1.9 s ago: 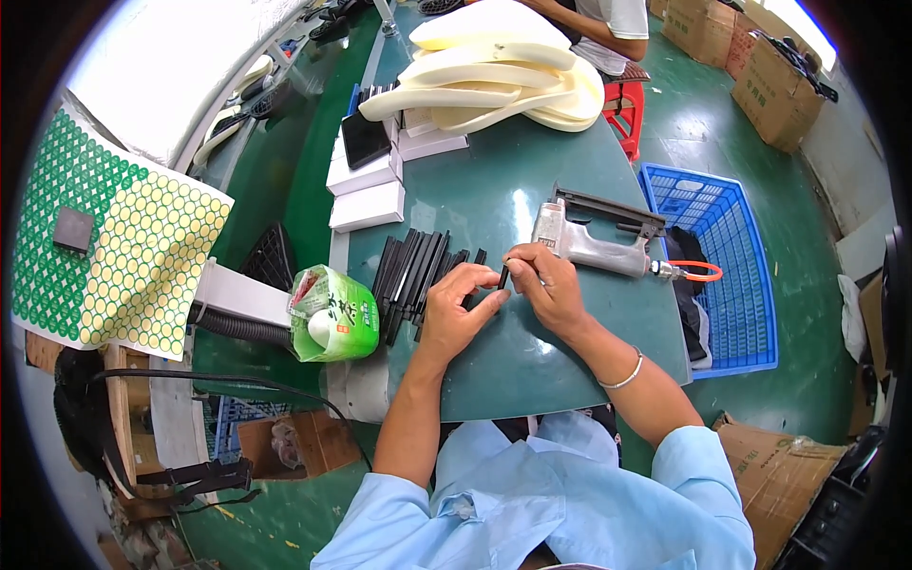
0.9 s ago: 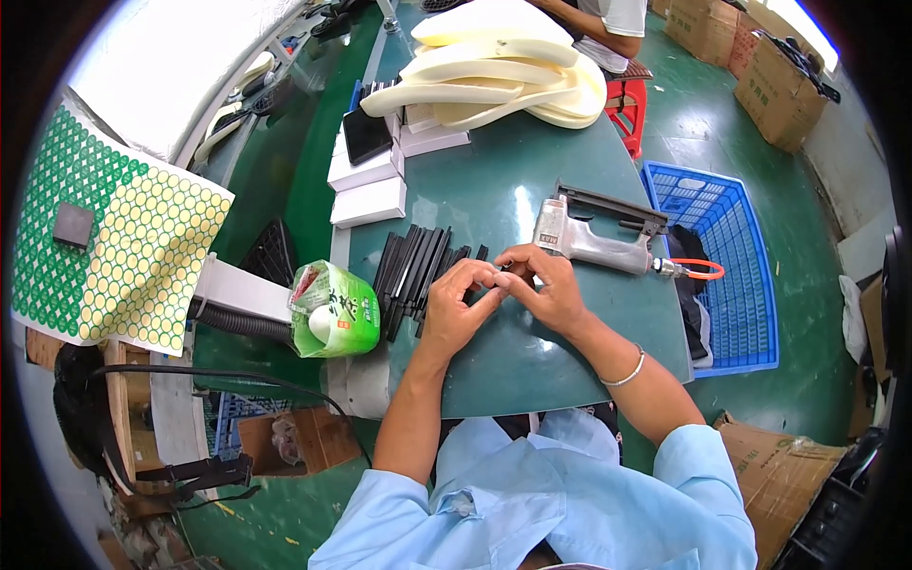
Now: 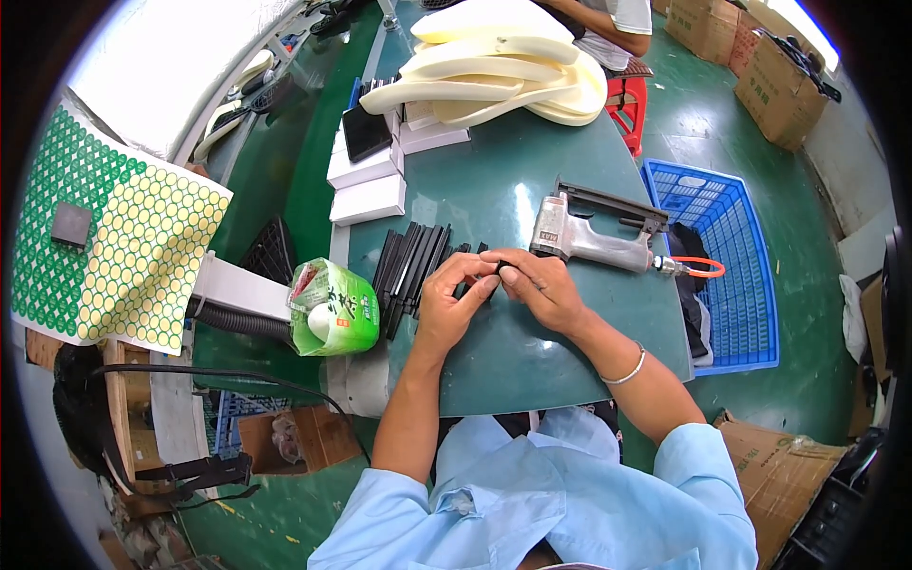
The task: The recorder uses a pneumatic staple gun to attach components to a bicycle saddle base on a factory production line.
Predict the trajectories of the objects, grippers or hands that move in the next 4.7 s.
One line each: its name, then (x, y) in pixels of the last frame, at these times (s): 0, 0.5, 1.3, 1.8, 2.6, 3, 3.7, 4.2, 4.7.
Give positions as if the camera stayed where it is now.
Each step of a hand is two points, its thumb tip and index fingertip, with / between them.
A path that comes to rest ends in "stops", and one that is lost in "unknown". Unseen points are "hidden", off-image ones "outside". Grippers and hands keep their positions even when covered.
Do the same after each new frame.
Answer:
black staple strip: (497, 271) (495, 278) (498, 292) (501, 295) (500, 293) (500, 298) (492, 300) (494, 300) (521, 262)
left hand: (495, 280)/(493, 269) (493, 279)/(491, 270) (498, 282)/(493, 274) (501, 285)/(494, 279) (498, 282)/(491, 277) (502, 284)/(492, 282) (491, 278)/(491, 281) (494, 278)/(495, 284) (511, 296)/(501, 279)
right hand: (503, 275)/(489, 257) (503, 270)/(514, 266) (510, 260)/(513, 261) (508, 262)/(516, 266) (507, 261)/(515, 261) (507, 260)/(513, 261) (508, 259)/(508, 264) (509, 261)/(508, 261) (552, 229)/(538, 231)

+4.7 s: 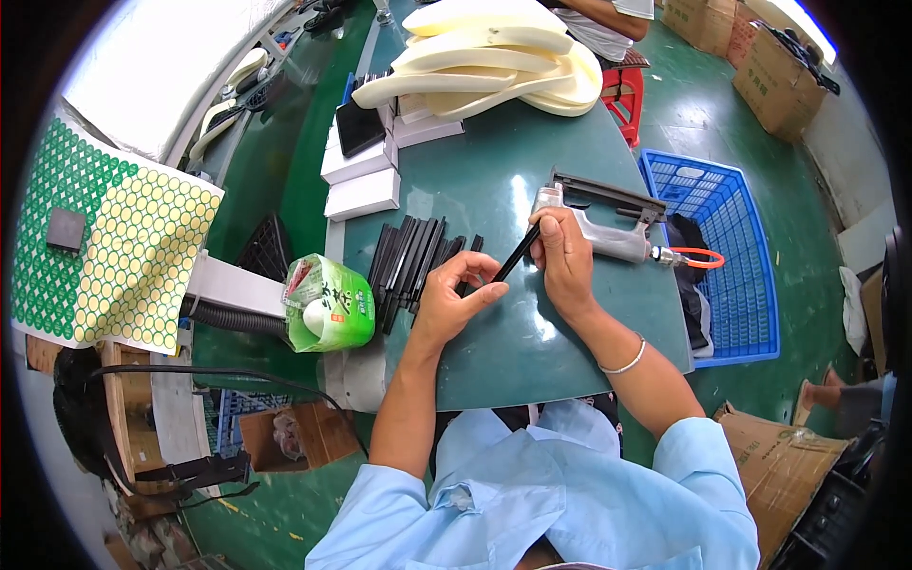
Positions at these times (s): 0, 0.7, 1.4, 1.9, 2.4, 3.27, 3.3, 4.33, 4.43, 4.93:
black staple strip: (516, 254) (499, 246) (540, 225) (501, 215) (498, 214) (544, 216) (546, 216) (577, 190) (590, 188) (583, 204)
left hand: (506, 288)/(496, 271) (488, 268)/(478, 253) (459, 249)/(459, 246) (457, 249)/(458, 246) stops
right hand: (546, 220)/(532, 222) (539, 210)/(533, 215) (575, 202)/(575, 207) (557, 233)/(566, 208) (510, 235)/(525, 201) (571, 226)/(574, 211) (573, 227)/(577, 212) (593, 209)/(601, 202) (599, 205)/(609, 200) (589, 210)/(599, 203)

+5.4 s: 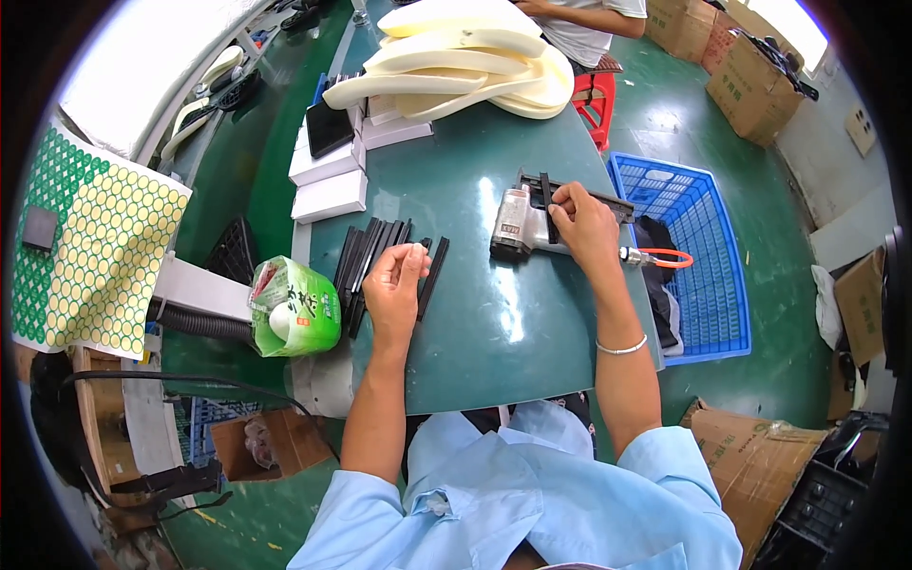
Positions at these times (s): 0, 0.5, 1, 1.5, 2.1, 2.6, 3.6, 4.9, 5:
silver pneumatic staple gun: (537, 227) (537, 227) (537, 227) (537, 227) (537, 227) (537, 227) (537, 227) (634, 387) (634, 386)
black bicycle saddle: hidden hidden hidden (623, 56) (519, 136) (528, 145) (431, 371) (466, 359) (471, 353)
right hand: (553, 208)/(563, 201) (553, 208)/(559, 198) (554, 198)/(557, 191) (563, 185)/(560, 181) (578, 104)/(590, 89) (597, 137)/(609, 117) (492, 185)/(487, 182) (640, 434)/(644, 416) (641, 427)/(642, 410)

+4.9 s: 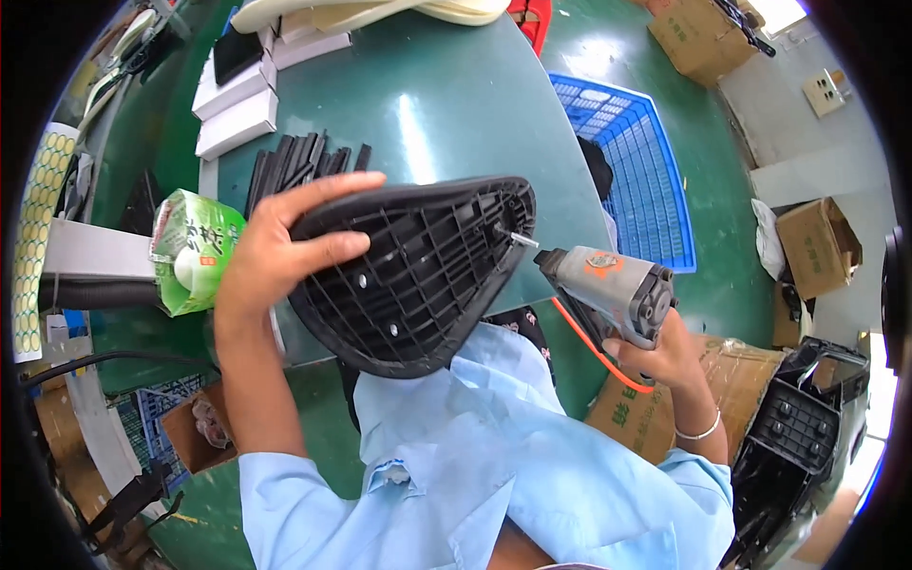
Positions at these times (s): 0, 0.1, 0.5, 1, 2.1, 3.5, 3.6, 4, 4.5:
silver pneumatic staple gun: (613, 289) (612, 288) (599, 266) (591, 266) (552, 318) (570, 317) (566, 328) (558, 350) (572, 359)
black bicycle saddle: (406, 271) (410, 264) (406, 260) (402, 256) (386, 266) (454, 245) (453, 245) (448, 246) (445, 244)
left hand: (365, 250)/(376, 185) (367, 229)/(382, 171) (370, 231)/(389, 168) (370, 232)/(389, 170) (377, 228)/(394, 168) (463, 185)/(463, 133) (462, 185)/(461, 133) (463, 185)/(460, 129) (429, 200)/(418, 151)
right hand: (612, 348)/(613, 329) (611, 341)/(609, 322) (610, 324)/(603, 288) (608, 324)/(602, 300) (572, 376)/(565, 342) (588, 361)/(587, 313) (589, 366)/(585, 328) (578, 387)/(572, 348) (577, 394)/(576, 349)

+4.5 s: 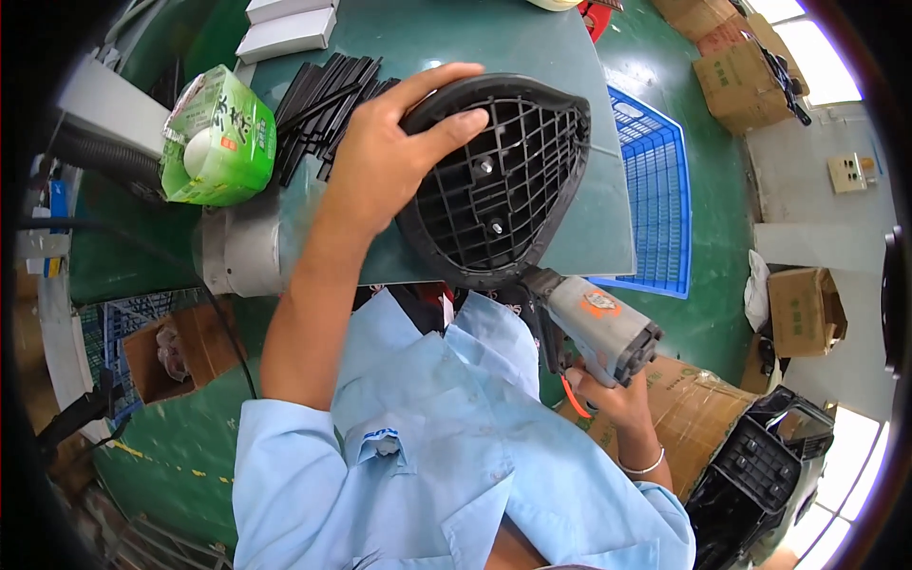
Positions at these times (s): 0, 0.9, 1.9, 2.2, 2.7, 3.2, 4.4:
silver pneumatic staple gun: (598, 328) (703, 300) (702, 246) (697, 240) (692, 236) (688, 243) (717, 304)
black bicycle saddle: (499, 178) (528, 137) stops
black staple strip: hidden hidden hidden hidden (385, 89) (345, 74) hidden
left hand: (495, 130)/(489, 85) (588, 285)/(585, 219) (531, 272)/(511, 200) (400, 121)/(384, 110) (379, 112)/(362, 107) (340, 93)/(331, 83) (614, 299)/(604, 282)
right hand: (573, 376)/(580, 330) (634, 340)/(632, 278) (660, 271)/(663, 240) (662, 267)/(658, 241) (655, 265)/(652, 245) (648, 275)/(650, 250) (672, 374)/(660, 292)

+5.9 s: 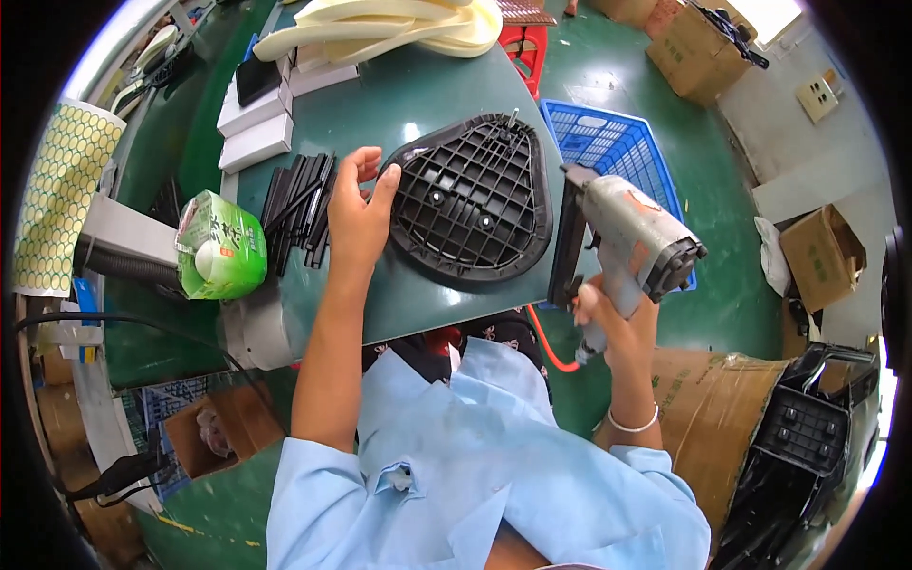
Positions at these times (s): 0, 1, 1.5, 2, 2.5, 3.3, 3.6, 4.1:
silver pneumatic staple gun: (627, 239) (599, 333) (591, 323) (588, 334) (575, 343) (555, 358) (552, 356) (546, 365)
black bicycle saddle: (470, 199) (490, 214) (490, 216) (482, 217) (455, 230) (419, 243) (415, 247) (412, 257)
left hand: (396, 163)/(377, 147) (490, 180)/(492, 124) (494, 185)/(497, 131) (475, 196)/(469, 138) (434, 219)/(401, 166) (393, 275)/(334, 237) (390, 289)/(331, 255) (329, 277)/(326, 246)
right hand: (588, 284)/(590, 279) (588, 382)/(589, 339) (584, 372)/(580, 340) (571, 385)/(571, 335) (558, 392)/(561, 364) (540, 414)/(544, 382) (535, 419)/(537, 394) (537, 423)/(532, 389)

